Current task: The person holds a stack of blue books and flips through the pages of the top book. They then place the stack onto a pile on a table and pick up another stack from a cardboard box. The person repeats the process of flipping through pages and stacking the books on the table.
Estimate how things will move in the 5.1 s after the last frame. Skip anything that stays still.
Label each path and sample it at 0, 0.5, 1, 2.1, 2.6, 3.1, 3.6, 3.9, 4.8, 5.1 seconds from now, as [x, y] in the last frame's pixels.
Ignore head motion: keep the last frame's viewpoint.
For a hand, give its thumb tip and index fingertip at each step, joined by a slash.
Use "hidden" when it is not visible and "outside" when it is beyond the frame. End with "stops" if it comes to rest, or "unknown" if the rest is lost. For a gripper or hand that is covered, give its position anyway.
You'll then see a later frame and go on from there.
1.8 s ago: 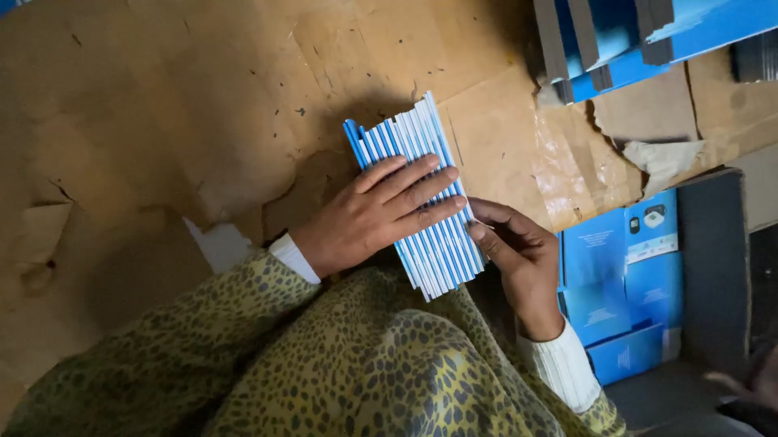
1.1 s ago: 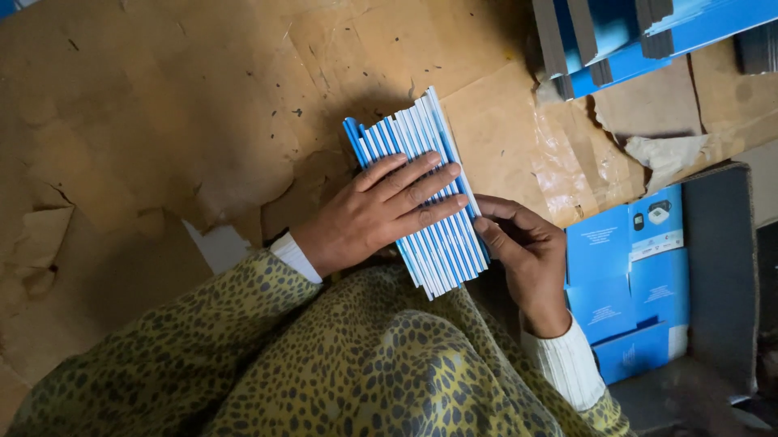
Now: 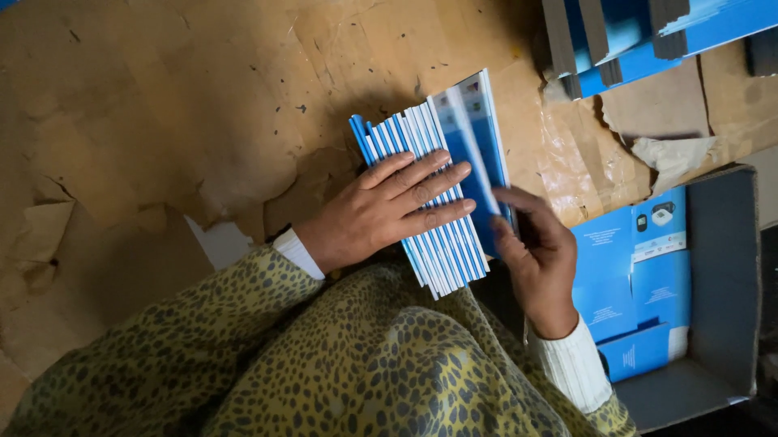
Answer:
stack of blue books: [425, 192] [424, 191] [425, 192] [422, 193] [414, 198] [412, 197] [405, 203] [400, 209] [406, 216] [406, 219]
bundle of blue books with pictured cover: hidden hidden hidden hidden hidden hidden hidden [458, 157] [510, 192] outside
left hand: [429, 206]/[477, 202] [426, 205]/[476, 206] [429, 208]/[476, 205] [428, 212]/[474, 207] [430, 213]/[474, 207] [430, 215]/[474, 211] [426, 214]/[469, 217] [423, 227]/[455, 219] [407, 222]/[444, 221] [412, 228]/[441, 225]
right hand: [497, 220]/[496, 196] [474, 229]/[476, 204] [483, 227]/[481, 207] [468, 235]/[469, 223] [472, 234]/[468, 214] [460, 238]/[460, 216] [465, 237]/[467, 216] [451, 221]/[494, 158] [536, 211]/[573, 180] outside

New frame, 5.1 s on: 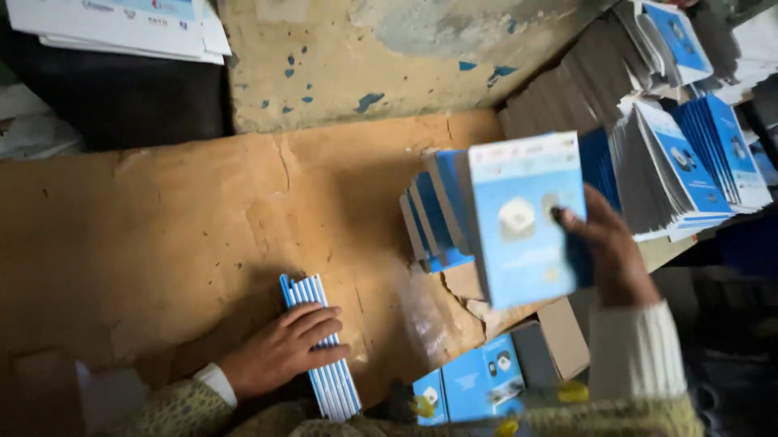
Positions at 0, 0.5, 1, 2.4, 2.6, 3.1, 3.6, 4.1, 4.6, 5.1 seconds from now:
stack of blue books: [320, 346] [314, 338] [318, 337] [320, 334] [319, 334] [316, 335] [316, 335] [312, 334] stops
bundle of blue books with pictured cover: [528, 221] [504, 191] [464, 217] stops
right hand: [561, 218]/[552, 184] [525, 178]/[516, 172] [394, 334]/[389, 325] [348, 368]/[350, 346] [351, 368]/[352, 349] [339, 368]/[340, 349] [351, 364]/[348, 348] [338, 370]/[337, 352] [343, 366]/[344, 350] [334, 371]/[335, 353]

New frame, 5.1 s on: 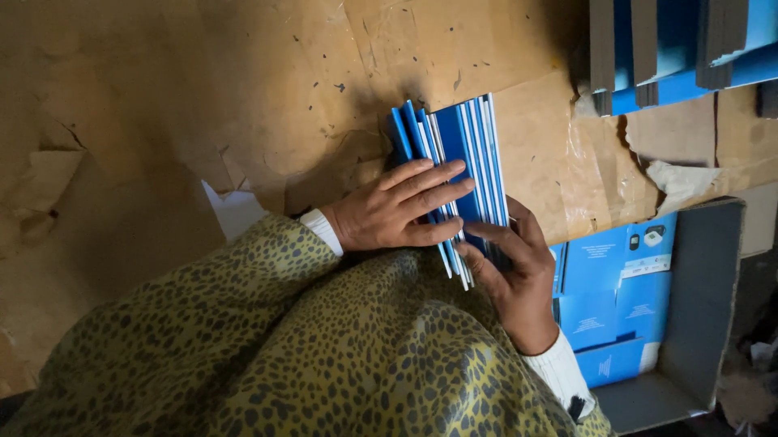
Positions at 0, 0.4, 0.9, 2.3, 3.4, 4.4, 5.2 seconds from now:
stack of blue books: [433, 194] [430, 191] [426, 194] [420, 200] [426, 203] [409, 191] [430, 206]
bundle of blue books with plain cover: hidden [475, 163] [474, 165] outside outside stops
bundle of blue books: hidden hidden hidden hidden hidden [611, 253] [581, 256]
left hand: [452, 221]/[466, 222] [449, 224]/[465, 225] [443, 228]/[459, 225] [433, 230]/[441, 224] [432, 229]/[445, 223] [393, 211]/[413, 207] [402, 222]/[441, 220]
right hand: [462, 244]/[466, 223] [466, 245]/[469, 226] [466, 247]/[469, 225] outside outside/[742, 171] [608, 285]/[638, 282] [592, 271]/[609, 258]

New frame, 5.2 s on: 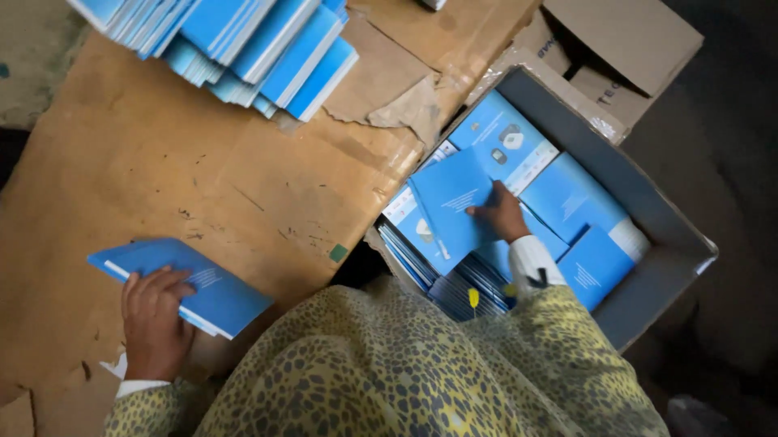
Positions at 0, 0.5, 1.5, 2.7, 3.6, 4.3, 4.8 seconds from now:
stack of blue books: [182, 286] [188, 283] [182, 288] [147, 317] [112, 302] [185, 256] [169, 273]
bundle of blue books: [455, 204] [439, 212] [431, 217] [438, 262] [111, 294] [188, 247] [172, 267]
left hand: [174, 311]/[191, 292] [177, 313]/[196, 288] [177, 313]/[192, 294] [154, 324]/[163, 317] [145, 301]/[24, 257] [163, 279]/[125, 209] [155, 290]/[98, 232]
right hand: [469, 211]/[485, 186] [454, 217]/[475, 186] [438, 224]/[472, 189] [440, 279]/[470, 258] [120, 369]/[133, 270] [203, 314]/[250, 250] [208, 306]/[217, 269]

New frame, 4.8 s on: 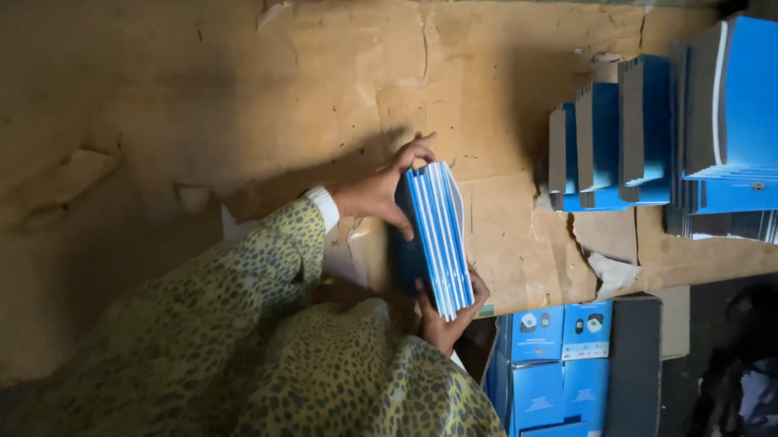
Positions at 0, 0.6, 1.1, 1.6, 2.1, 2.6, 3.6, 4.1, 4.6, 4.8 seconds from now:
left hand: [413, 242]/[434, 167] [413, 251]/[450, 170] [428, 280]/[460, 262] [434, 270]/[455, 259] [430, 269]/[451, 260] [431, 270]/[451, 262] [438, 268]/[457, 261] [435, 269]/[457, 260] stops
right hand: [421, 284]/[469, 273] [414, 308]/[473, 282] [475, 291]/[471, 274] [458, 274]/[456, 263] [454, 273]/[456, 261] [492, 268]/[480, 256] [453, 278]/[459, 252] [462, 278]/[464, 255] [454, 285]/[458, 270] [455, 285]/[459, 269]

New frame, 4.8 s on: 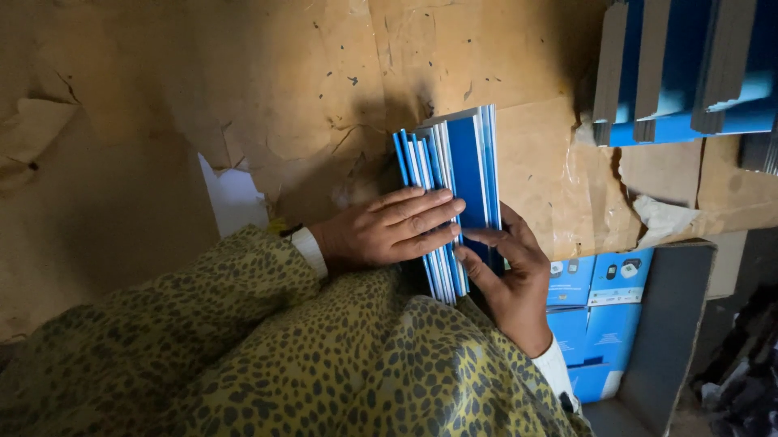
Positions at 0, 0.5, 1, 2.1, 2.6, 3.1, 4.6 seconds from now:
left hand: [436, 238]/[465, 227] [438, 238]/[468, 228] [432, 239]/[458, 231] [436, 235]/[447, 230] [429, 240]/[444, 233] [429, 237]/[441, 232] [415, 252]/[436, 242]

